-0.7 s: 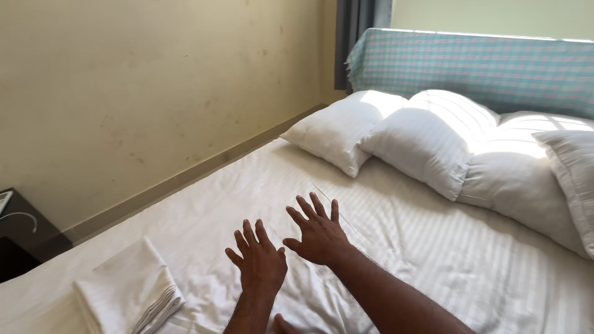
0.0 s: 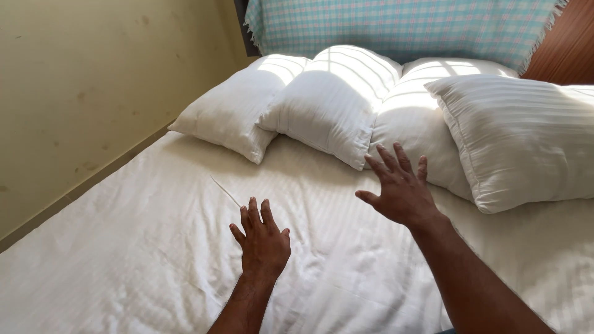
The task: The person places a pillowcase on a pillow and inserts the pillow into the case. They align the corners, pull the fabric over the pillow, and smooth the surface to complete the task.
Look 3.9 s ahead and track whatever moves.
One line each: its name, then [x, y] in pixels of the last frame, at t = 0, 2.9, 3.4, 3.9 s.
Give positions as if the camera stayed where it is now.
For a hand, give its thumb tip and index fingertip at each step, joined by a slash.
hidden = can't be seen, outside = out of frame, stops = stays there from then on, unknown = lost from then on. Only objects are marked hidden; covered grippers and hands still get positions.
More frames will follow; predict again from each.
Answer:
white striped pillow: [534, 139] [534, 139] [534, 139] [556, 134]
right hand: [357, 196]/[368, 158] [461, 174]/[488, 131] [469, 167]/[506, 120] [503, 159]/[514, 126]

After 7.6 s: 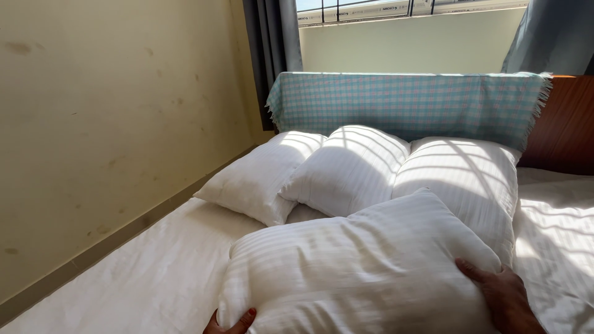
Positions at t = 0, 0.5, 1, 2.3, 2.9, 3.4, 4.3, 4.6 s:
white striped pillow: [362, 274] [332, 287] [336, 288] [352, 279] [370, 269] stops
right hand: [462, 261]/[485, 270] [466, 251]/[497, 250] [395, 271]/[413, 241] [444, 260]/[488, 263] [350, 280]/[358, 250] [272, 302]/[281, 266] outside/[178, 302] outside

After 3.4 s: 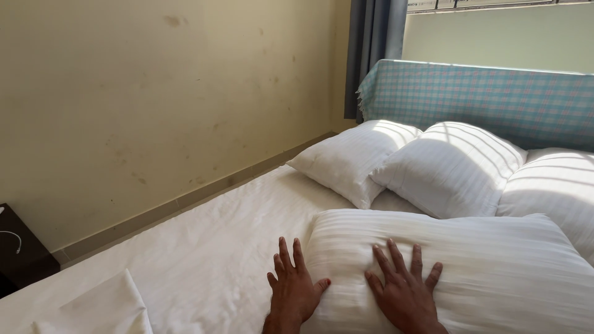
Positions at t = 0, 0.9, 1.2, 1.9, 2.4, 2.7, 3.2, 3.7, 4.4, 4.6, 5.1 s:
white pillowcase: [97, 309] [97, 309] [97, 309] [84, 328] [100, 332] [134, 317] [234, 281] [326, 275] [377, 267] [378, 266] [418, 271]
left hand: [330, 279]/[293, 239] [198, 316]/[179, 296] outside/[123, 333] outside [148, 331]/[144, 330] outside/[172, 307] [245, 306]/[236, 277] [375, 315]/[365, 280] [367, 290]/[368, 279] [380, 302]/[373, 281] [358, 282]/[363, 269]
right hand: [365, 270]/[376, 240] [269, 280]/[281, 249] [197, 314]/[210, 280] outside/[142, 333] [136, 312]/[134, 333] [176, 302]/[168, 309] [258, 256]/[251, 261] [382, 241]/[371, 252] [429, 251]/[423, 257] [432, 279]/[429, 274] [489, 290]/[488, 281]

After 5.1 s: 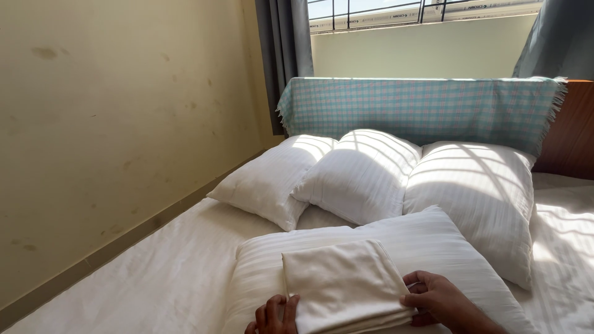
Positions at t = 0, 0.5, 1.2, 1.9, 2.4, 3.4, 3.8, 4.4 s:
white pillowcase: [343, 286] [340, 288] [339, 280] [347, 260] [351, 259] [359, 280] stops
left hand: [293, 311]/[296, 295] [311, 324]/[292, 331] [315, 321]/[296, 302] [275, 288]/[269, 292] [292, 307]/[276, 315] [294, 314]/[294, 285] [299, 314]/[285, 276] [343, 316]/[319, 271]
right hand: [402, 290]/[403, 280] [385, 300]/[394, 284] [366, 271]/[370, 284] [419, 226]/[404, 237] [428, 226]/[408, 233] [429, 281]/[421, 238] [444, 294]/[429, 264] [384, 282]/[383, 254]

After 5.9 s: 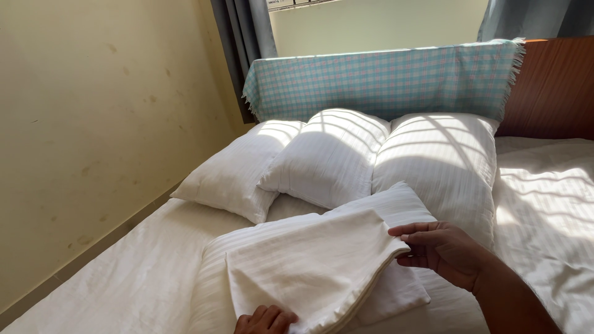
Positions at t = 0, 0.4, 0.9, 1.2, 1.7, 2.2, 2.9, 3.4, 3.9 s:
white pillowcase: [316, 269] [310, 272] [339, 272] [342, 267] [329, 249] [317, 166] [328, 259] [328, 270] [323, 278]
left hand: [287, 325]/[292, 316] [372, 308]/[350, 284] [330, 252]/[330, 247] [313, 241]/[316, 222] [229, 201]/[226, 190] [187, 111]/[181, 97] [208, 326]/[214, 320] unknown
right hand: [408, 233]/[393, 233] [372, 251]/[369, 249] [401, 280]/[426, 290] [409, 269]/[415, 273] [435, 201]/[437, 200] [423, 76]/[431, 69] [442, 281]/[454, 280] [454, 317]/[456, 316] [367, 285]/[365, 250]

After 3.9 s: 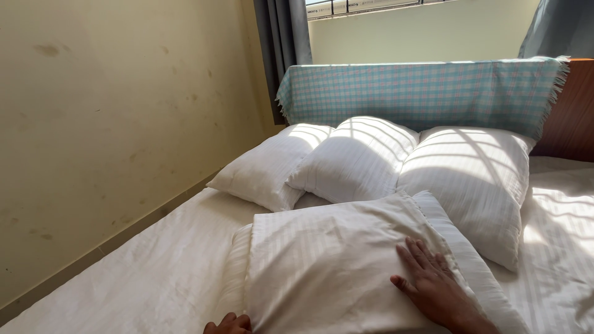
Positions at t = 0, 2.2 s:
white pillowcase: [348, 269] [359, 252]
left hand: outside [335, 280]/[312, 258]
right hand: [393, 279]/[392, 246] [388, 234]/[393, 213]

